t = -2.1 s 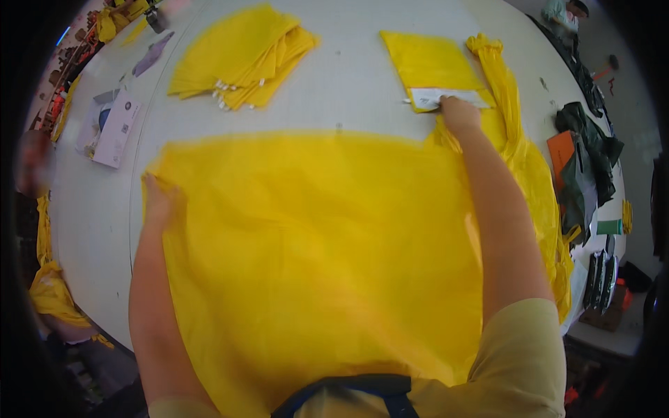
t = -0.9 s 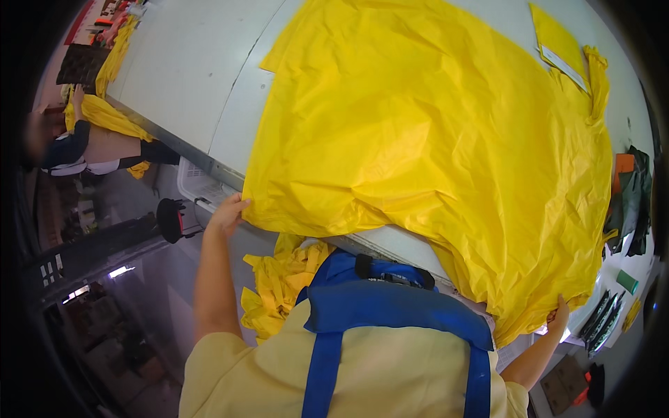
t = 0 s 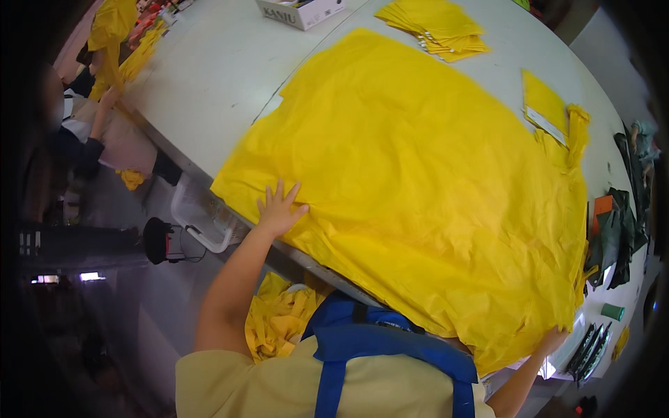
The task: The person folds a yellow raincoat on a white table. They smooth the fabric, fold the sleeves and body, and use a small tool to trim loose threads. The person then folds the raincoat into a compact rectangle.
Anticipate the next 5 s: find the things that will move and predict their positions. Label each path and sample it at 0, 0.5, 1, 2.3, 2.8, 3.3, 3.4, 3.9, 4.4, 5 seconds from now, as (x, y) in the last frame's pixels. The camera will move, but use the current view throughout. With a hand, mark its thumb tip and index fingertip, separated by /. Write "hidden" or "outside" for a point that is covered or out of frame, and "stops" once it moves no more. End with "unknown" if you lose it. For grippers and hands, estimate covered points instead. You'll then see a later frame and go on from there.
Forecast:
yellow raincoat: (413, 188) (422, 178) (420, 166) (411, 157) (412, 151) (409, 141) (414, 140) (420, 120) (410, 142) (447, 184)
small dark thread snips: hidden hidden hidden (466, 185) (465, 185) (466, 186) (467, 187) (465, 190) (464, 183) (537, 259)
left hand: (302, 211)/(289, 181) (290, 224)/(265, 186) (323, 209)/(304, 173) (299, 128)/(306, 104) (335, 185)/(337, 164) (305, 90)/(301, 72) (342, 72)/(333, 55) (344, 15)/(333, 8) (315, 115)/(312, 96) (315, 167)/(319, 144)
right hand: (559, 325)/(565, 327) (557, 171)/(556, 159) (581, 134)/(582, 131) (473, 189)/(465, 173) (473, 189)/(464, 172) (472, 188)/(464, 174) (473, 189)/(466, 176) (469, 194)/(462, 181) (469, 185)/(461, 171) (519, 310)/(523, 299)

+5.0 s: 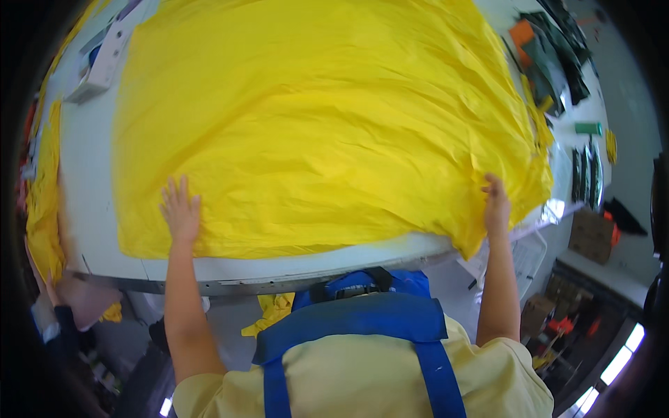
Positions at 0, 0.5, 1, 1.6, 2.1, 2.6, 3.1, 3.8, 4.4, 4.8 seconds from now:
yellow raincoat: (319, 120) (387, 125) (404, 147) (378, 151) (409, 159) (375, 130) (322, 155) (287, 169) (290, 164) (300, 169)
small dark thread snips: (478, 130) (536, 149) (541, 155) (541, 155) (541, 155) (541, 155) hidden hidden hidden hidden
left hand: (197, 199)/(183, 178) (412, 251)/(430, 225) (415, 224)/(421, 201) (437, 261)/(450, 243) (419, 249)/(419, 222) (247, 198)/(239, 195) (221, 224)/(199, 219) (211, 230)/(204, 221) (178, 191)/(187, 193) (207, 236)/(196, 223)
right hand: (489, 191)/(487, 177) (543, 142)/(547, 142) (495, 235)/(495, 225) (458, 335)/(452, 319) (443, 257)/(427, 245) (503, 148)/(503, 141) (412, 256)/(402, 236) (383, 217)/(403, 191) (398, 229)/(416, 202) (461, 174)/(482, 165)

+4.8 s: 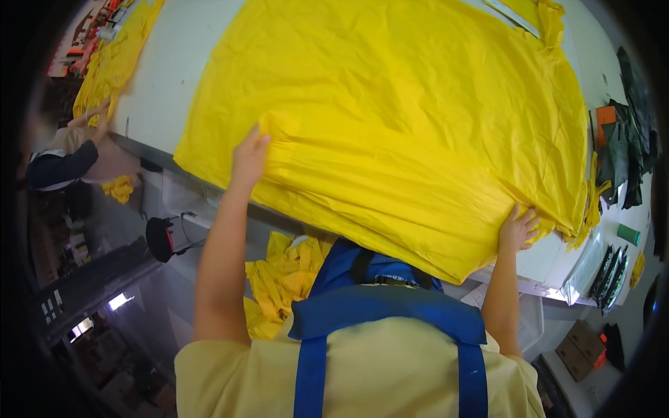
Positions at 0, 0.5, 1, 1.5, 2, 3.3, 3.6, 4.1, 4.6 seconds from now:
yellow raincoat: (392, 125) (378, 126) (381, 137) (418, 122) (446, 142) (386, 113) (427, 113) (437, 110) (439, 103)
left hand: (277, 140)/(269, 127) (217, 168)/(209, 171) (176, 159)/(172, 156) (370, 146)/(372, 117) (357, 150)/(356, 120) (294, 85)/(292, 62) (332, 73)/(337, 51) (517, 134)/(523, 112) (479, 129)/(496, 118)
right hand: (516, 206)/(535, 207) (474, 278)/(471, 260) (522, 259)/(523, 262) (527, 173)/(534, 169) (557, 256)/(556, 255) (484, 209)/(495, 185) (552, 130)/(559, 119) (592, 67)/(591, 62) (528, 146)/(553, 117)

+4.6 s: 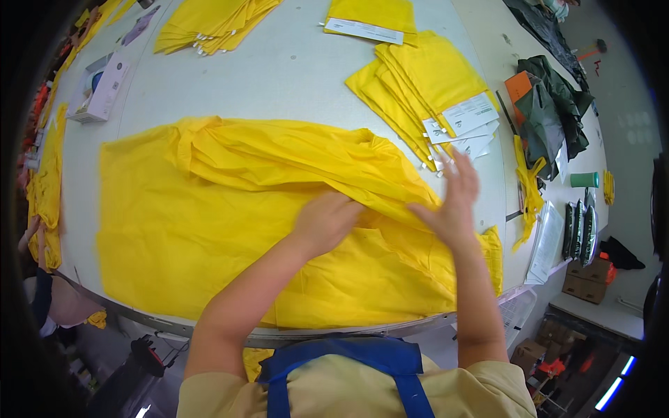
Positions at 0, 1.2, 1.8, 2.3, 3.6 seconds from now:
yellow raincoat: (287, 225) (255, 229) (223, 237) (213, 242) (247, 227)
left hand: (345, 224)/(358, 207) (170, 197)/(175, 180) (199, 224)/(182, 202) (234, 266)/(204, 233) (192, 205)/(189, 206)
right hand: (413, 208)/(435, 162) (409, 147)/(399, 144) (299, 178)/(294, 158) (241, 211)/(238, 189) (386, 142)/(400, 148)

